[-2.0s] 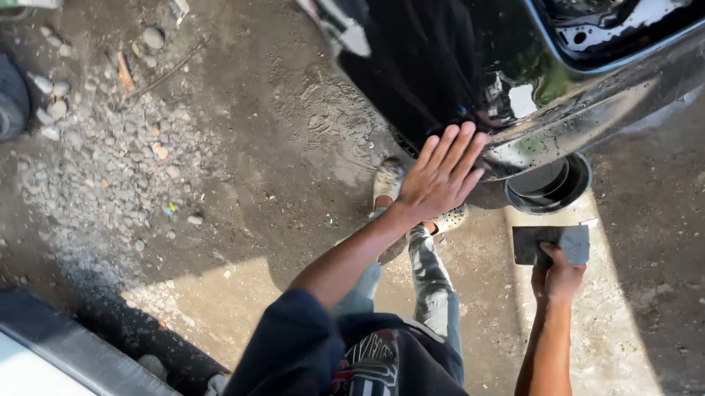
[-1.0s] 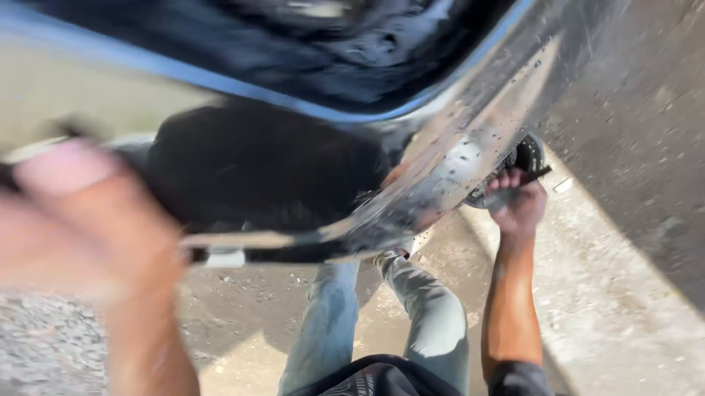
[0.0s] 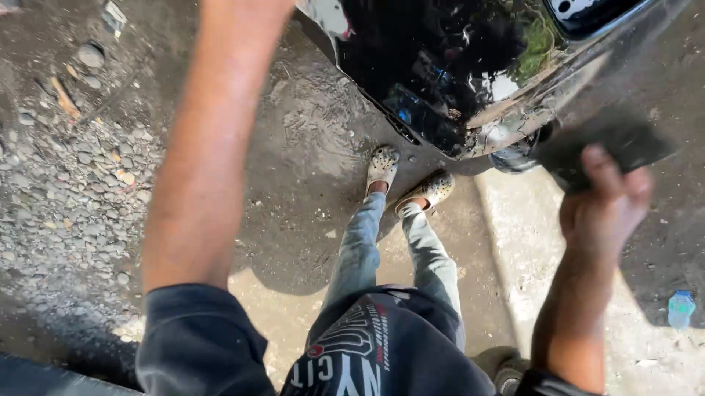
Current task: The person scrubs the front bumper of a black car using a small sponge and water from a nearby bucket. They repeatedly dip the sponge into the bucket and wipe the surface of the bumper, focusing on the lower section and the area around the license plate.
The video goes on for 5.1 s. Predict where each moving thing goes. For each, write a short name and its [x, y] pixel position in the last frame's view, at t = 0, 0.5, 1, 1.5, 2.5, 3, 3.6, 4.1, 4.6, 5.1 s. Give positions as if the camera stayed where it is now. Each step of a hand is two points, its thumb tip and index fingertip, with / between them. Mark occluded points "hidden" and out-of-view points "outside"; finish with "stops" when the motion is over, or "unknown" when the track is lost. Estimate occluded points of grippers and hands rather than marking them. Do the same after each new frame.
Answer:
flat black sanding sponge: [604, 148] [529, 211] [534, 216] [534, 219] [515, 225] [511, 203] [564, 56] [589, 58] [558, 63] hidden
right hand: [591, 161]/[598, 137] [528, 210]/[535, 201] [514, 212]/[526, 205] [523, 210]/[556, 195] [507, 215]/[522, 209] [500, 198]/[522, 183] [544, 115]/[582, 45] [561, 95]/[609, 35] [541, 101]/[604, 34] [608, 55]/outside

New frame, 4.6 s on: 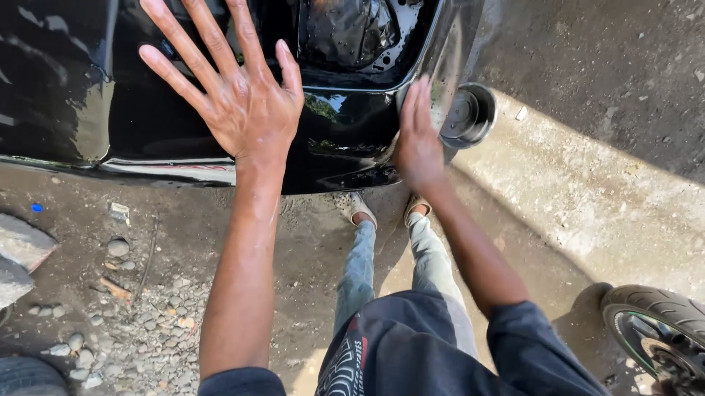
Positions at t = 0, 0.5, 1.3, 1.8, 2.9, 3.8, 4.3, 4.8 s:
left hand: [277, 42]/outside [279, 56]/outside [257, 49]/outside [244, 36]/outside [243, 45]/outside [240, 45]/outside [243, 61]/[193, 17] [257, 56]/[214, 40]
right hand: [425, 125]/[418, 72] [454, 58]/[449, 2] [462, 48]/outside [426, 67]/[430, 15] [414, 126]/[418, 96] [414, 132]/[410, 88] [424, 81]/[427, 92] [418, 110]/[406, 80]

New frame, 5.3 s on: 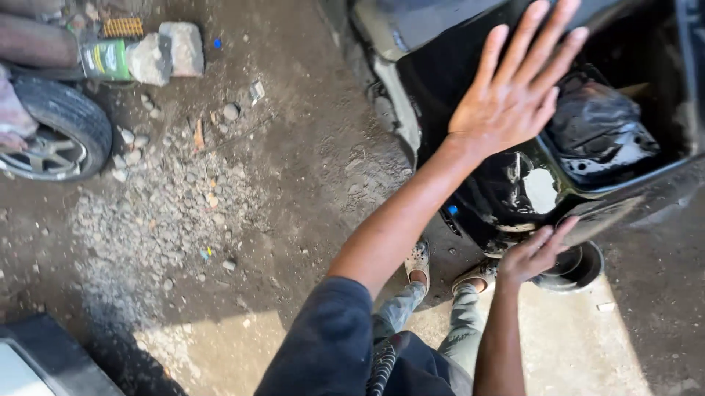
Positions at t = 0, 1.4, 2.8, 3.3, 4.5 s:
flat black sanding sponge: hidden hidden [571, 187] hidden [658, 207]
left hand: [554, 89]/[585, 30] [566, 102]/[595, 46] [560, 100]/[592, 43] [564, 99]/[596, 41] [560, 101]/[590, 41]
right hand: [557, 228]/[586, 217] [633, 210]/[656, 202] [545, 210]/[576, 196] [634, 200]/[648, 195] [639, 214]/[661, 206]

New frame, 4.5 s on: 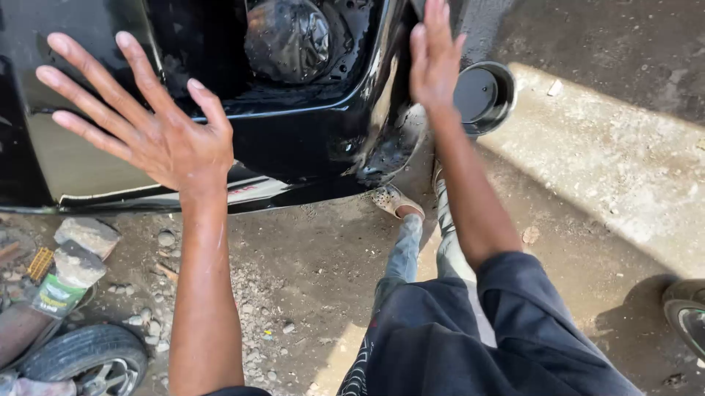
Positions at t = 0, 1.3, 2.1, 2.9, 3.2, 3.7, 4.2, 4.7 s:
flat black sanding sponge: [423, 13] [490, 71] [371, 151] [378, 146] [423, 40] [396, 124] [397, 121] [422, 77]
left hand: [193, 94]/[122, 44] [194, 89]/[127, 37] [187, 82]/[116, 27] [182, 78]/[115, 28] [185, 83]/[114, 22] [182, 72]/[113, 21] [187, 77]/[122, 29] [189, 75]/[121, 25]
right hand: [417, 38]/[427, 7] [476, 81]/[477, 71] [378, 152]/[397, 111] [373, 150]/[396, 115] [409, 51]/[448, 15] [385, 131]/[422, 96] [387, 125]/[426, 88] [415, 77]/[441, 49]

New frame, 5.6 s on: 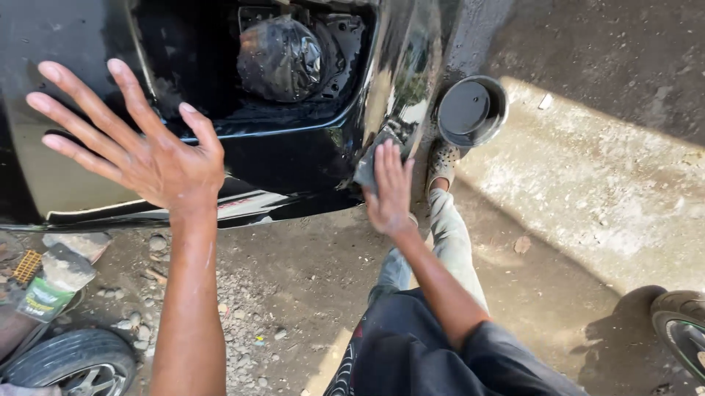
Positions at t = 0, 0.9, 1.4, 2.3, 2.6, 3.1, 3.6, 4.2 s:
flat black sanding sponge: [373, 162] [387, 104] hidden hidden hidden hidden hidden hidden
left hand: [181, 110]/[113, 69] [188, 115]/[117, 58] [193, 116]/[125, 62] [190, 119]/[123, 69] [185, 111]/[121, 68] [189, 120]/[120, 75] [186, 136]/[117, 91] [186, 158]/[120, 122]
right hand: [370, 182]/[382, 144] [381, 116]/[401, 75] [404, 71]/[421, 31] [404, 64]/[426, 31] [383, 112]/[403, 74] [400, 46]/[420, 6] [391, 71]/[413, 29] [374, 140]/[397, 95]

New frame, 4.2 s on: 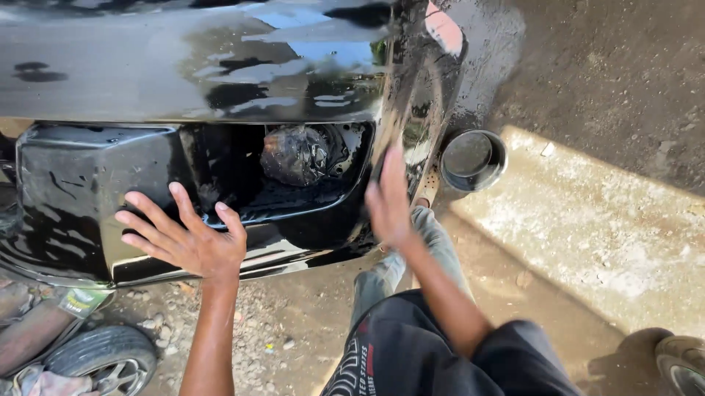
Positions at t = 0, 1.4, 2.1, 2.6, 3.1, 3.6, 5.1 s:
left hand: [216, 204]/[168, 180] [314, 57]/[285, 59] [343, 167]/[322, 126] [341, 167]/[319, 123] [343, 169]/[320, 123] [344, 167]/[320, 121] [343, 162]/[315, 114]
right hand: [372, 186]/[393, 148] [371, 138]/[389, 100] [366, 169]/[389, 133] [376, 105]/[407, 67] [374, 94]/[399, 59] [368, 125]/[398, 85] [356, 208]/[382, 175]

